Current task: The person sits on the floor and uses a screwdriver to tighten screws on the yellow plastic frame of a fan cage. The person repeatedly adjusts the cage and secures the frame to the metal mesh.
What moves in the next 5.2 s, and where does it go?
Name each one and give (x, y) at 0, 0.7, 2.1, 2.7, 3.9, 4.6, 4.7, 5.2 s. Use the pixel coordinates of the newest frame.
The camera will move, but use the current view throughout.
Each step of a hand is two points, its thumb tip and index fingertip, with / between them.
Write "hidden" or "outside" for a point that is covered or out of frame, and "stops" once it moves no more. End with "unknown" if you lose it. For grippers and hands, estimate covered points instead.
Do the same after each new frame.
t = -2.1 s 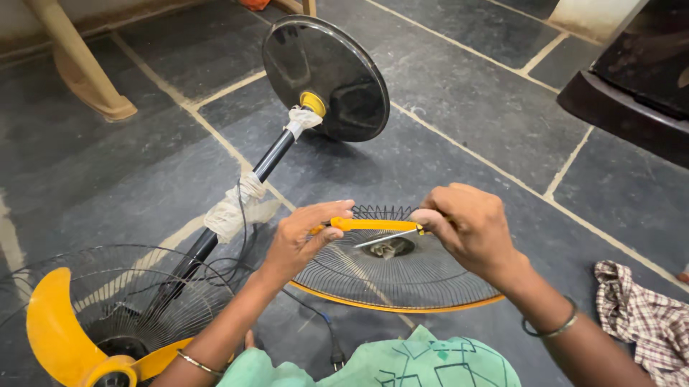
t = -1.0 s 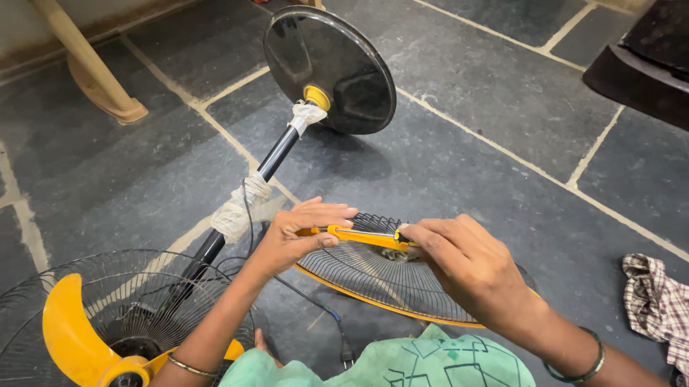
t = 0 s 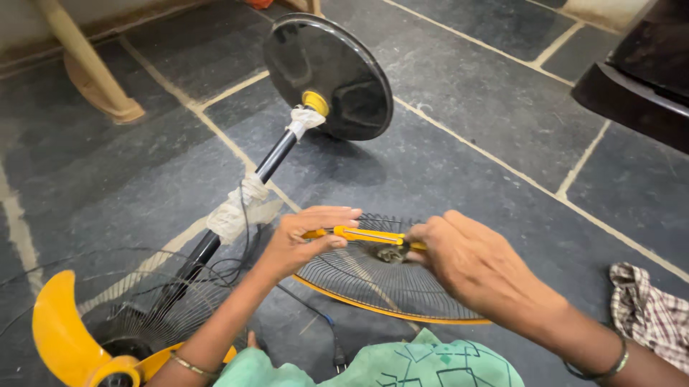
screwdriver with yellow and black handle: (401, 240) (419, 239) (419, 226) (420, 228) (426, 229) (428, 227) (424, 228) (432, 241)
left hand: (343, 244)/(353, 223) (359, 248)/(366, 226) (361, 241)/(367, 217) (362, 237)/(367, 215) (363, 244)/(372, 222) (365, 243)/(373, 220) (363, 242)/(371, 217) (369, 254)/(376, 230)
right hand: (413, 263)/(418, 238) (422, 249)/(440, 239) (443, 240)/(432, 221) (435, 235)/(451, 237) (450, 240)/(435, 222) (431, 242)/(439, 220) (433, 247)/(441, 218) (441, 248)/(442, 230)

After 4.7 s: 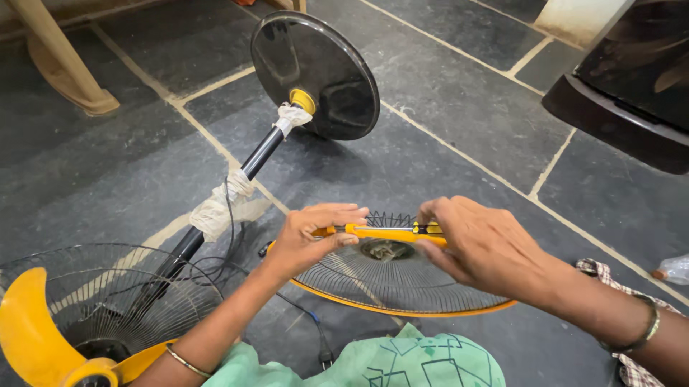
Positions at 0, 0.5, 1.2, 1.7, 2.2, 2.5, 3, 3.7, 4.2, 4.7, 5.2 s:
screwdriver with yellow and black handle: (416, 229) (424, 241) (431, 241) (422, 248) (421, 245) (412, 245) (414, 242) (401, 239) (411, 240) (405, 241) (400, 239)
left hand: (354, 243)/(362, 218) (360, 255)/(368, 231) (365, 255)/(373, 232) (361, 249)/(368, 225) (362, 246)/(369, 223) (364, 249)/(370, 225) (363, 245)/(369, 220) stops
right hand: (424, 247)/(432, 219) (432, 248)/(434, 231) (436, 263)/(441, 237) (429, 260)/(428, 238) (417, 255)/(430, 238) (428, 261)/(421, 246) (413, 254)/(415, 238) (422, 249)/(414, 240) (405, 247)/(414, 239) (405, 257)/(413, 236) (418, 254)/(411, 244)

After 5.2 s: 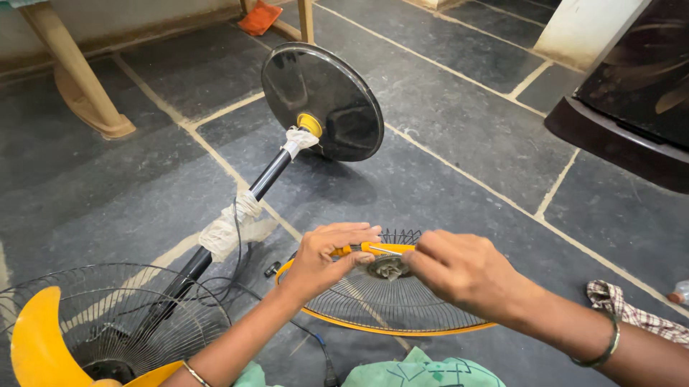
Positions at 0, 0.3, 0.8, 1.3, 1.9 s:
right hand: (421, 270)/(413, 259) (411, 255)/(414, 249) (417, 271)/(417, 265) (414, 261)/(432, 257) (414, 262)/(425, 257)

